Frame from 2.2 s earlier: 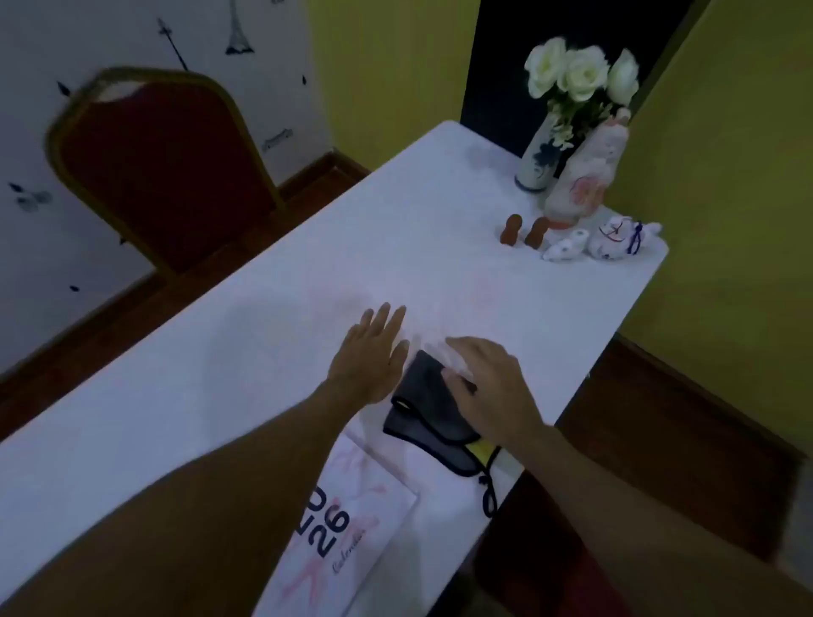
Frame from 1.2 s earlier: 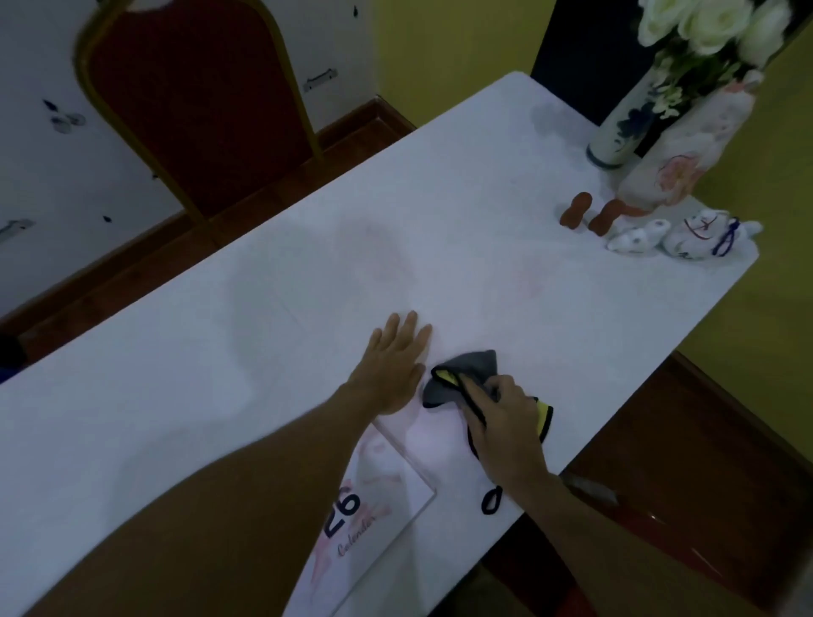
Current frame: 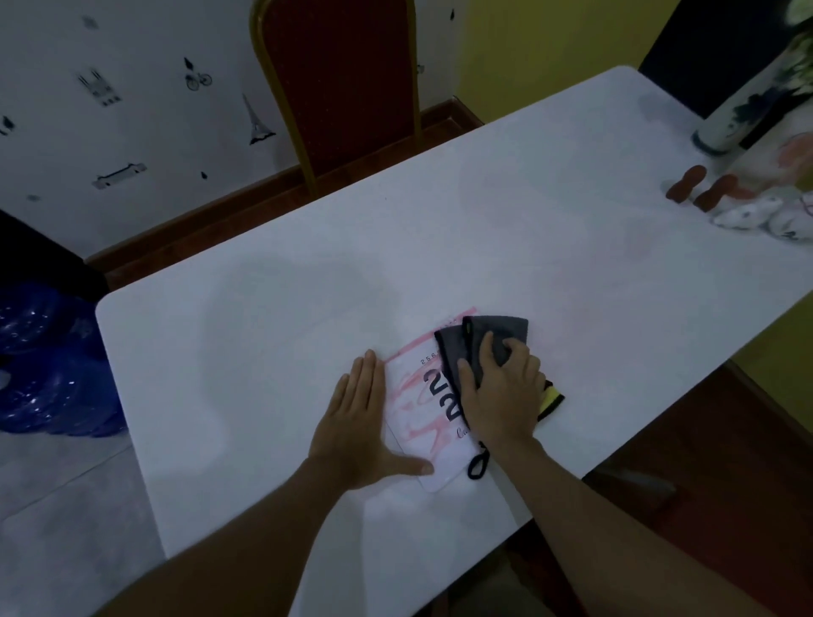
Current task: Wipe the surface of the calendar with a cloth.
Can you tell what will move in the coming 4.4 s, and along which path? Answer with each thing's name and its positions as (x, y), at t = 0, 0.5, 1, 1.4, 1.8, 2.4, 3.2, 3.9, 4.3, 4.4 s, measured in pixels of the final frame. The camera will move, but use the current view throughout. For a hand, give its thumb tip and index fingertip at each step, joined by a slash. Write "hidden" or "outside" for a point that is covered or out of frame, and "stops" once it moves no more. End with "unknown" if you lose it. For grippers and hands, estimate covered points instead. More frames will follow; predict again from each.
gray and yellow cloth: (493, 369) (446, 375) (445, 392) (436, 400) (427, 398) (421, 404) (445, 412) (493, 424) (471, 448) (470, 445)
left hand: (435, 467)/(376, 358) (430, 466)/(378, 359) (424, 467)/(374, 357) (418, 466)/(358, 366) (415, 466)/(358, 366) stops
right hand: (467, 364)/(492, 343) (428, 370)/(440, 344) (427, 394)/(439, 364) (404, 407)/(437, 364) (389, 404)/(431, 359) (407, 402)/(409, 371) (429, 408)/(444, 376) (478, 414)/(487, 385) (442, 445)/(470, 403) (439, 449)/(471, 406)

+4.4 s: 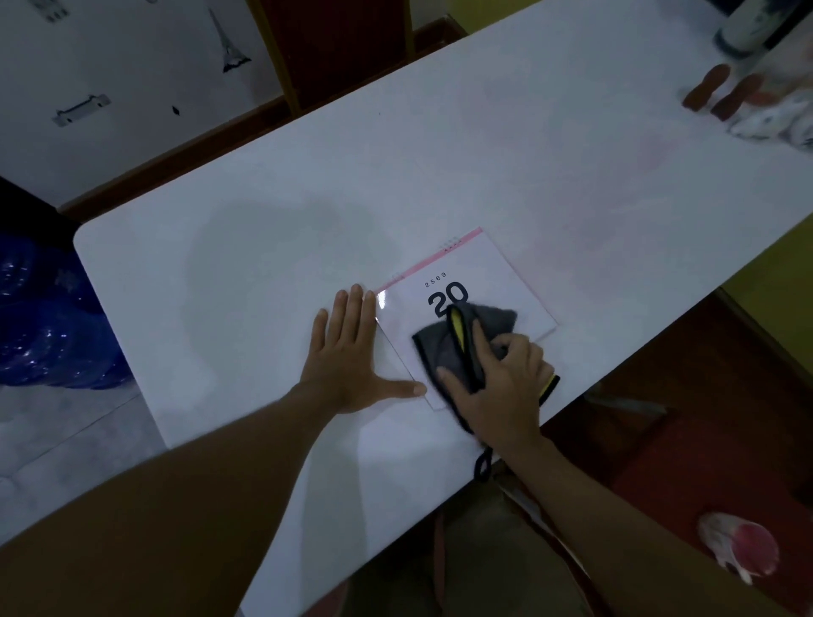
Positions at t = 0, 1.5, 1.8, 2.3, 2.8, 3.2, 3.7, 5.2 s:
gray and yellow cloth: (478, 359) (493, 303) (448, 321) (440, 328) (431, 324) (491, 293) (472, 294) (456, 356)
right hand: (446, 367)/(477, 325) (473, 308)/(481, 275) (430, 335)/(422, 304) (425, 339)/(408, 311) (406, 337)/(393, 300) (460, 292)/(467, 258) (441, 297)/(447, 261) (424, 368)/(433, 329)

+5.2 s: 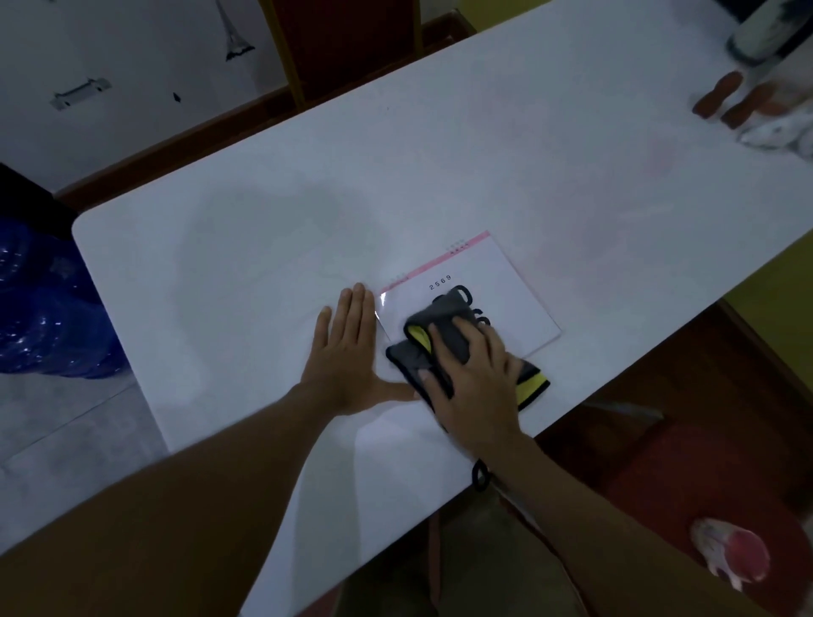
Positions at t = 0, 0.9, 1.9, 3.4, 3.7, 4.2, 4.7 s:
gray and yellow cloth: (460, 359) (443, 339) (463, 313) (449, 328) (494, 292) (520, 316) (597, 279)
right hand: (427, 370)/(437, 331) (417, 352)/(419, 316) (440, 323)/(440, 291) (424, 335)/(426, 303) (467, 283)/(483, 253) (495, 314)/(497, 284) (581, 272)/(584, 245)

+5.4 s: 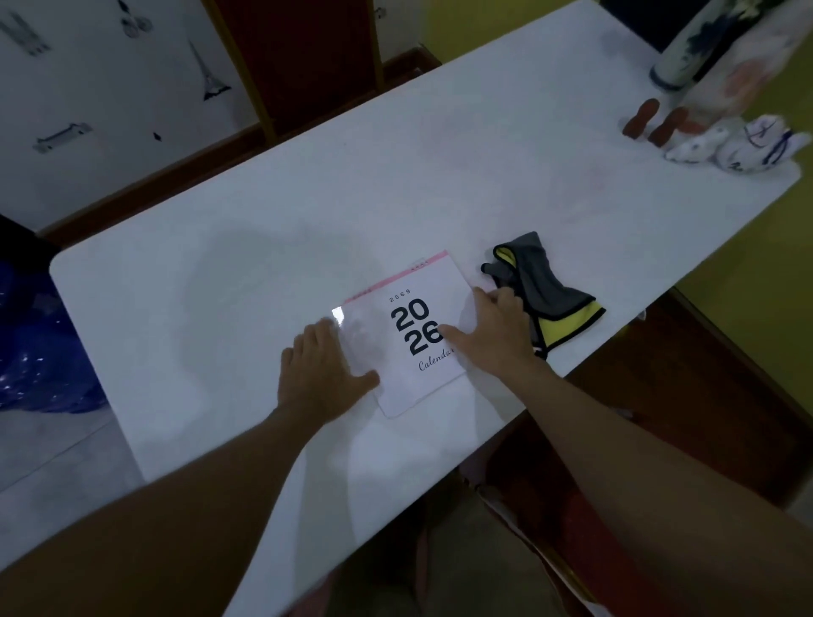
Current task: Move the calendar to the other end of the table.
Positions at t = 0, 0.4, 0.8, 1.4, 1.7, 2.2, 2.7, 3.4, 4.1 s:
white and pink 2026 desk calendar: (418, 329) (411, 324) (410, 280) (417, 299) (418, 296) (433, 223) (533, 146) (564, 147) (633, 18)
left hand: (375, 375)/(328, 327) (384, 346)/(349, 341) (365, 304)/(328, 279) (366, 329)/(372, 306) (362, 329)/(367, 299) (376, 239)/(378, 209) (487, 150)/(487, 137) (518, 153)/(520, 146) (597, 14)/(587, 19)
right hand: (440, 326)/(477, 296) (444, 332)/(473, 309) (449, 295)/(489, 270) (449, 312)/(471, 271) (457, 313)/(474, 270) (480, 247)/(494, 216) (571, 172)/(583, 143) (599, 166)/(617, 141) (660, 47)/(690, 29)

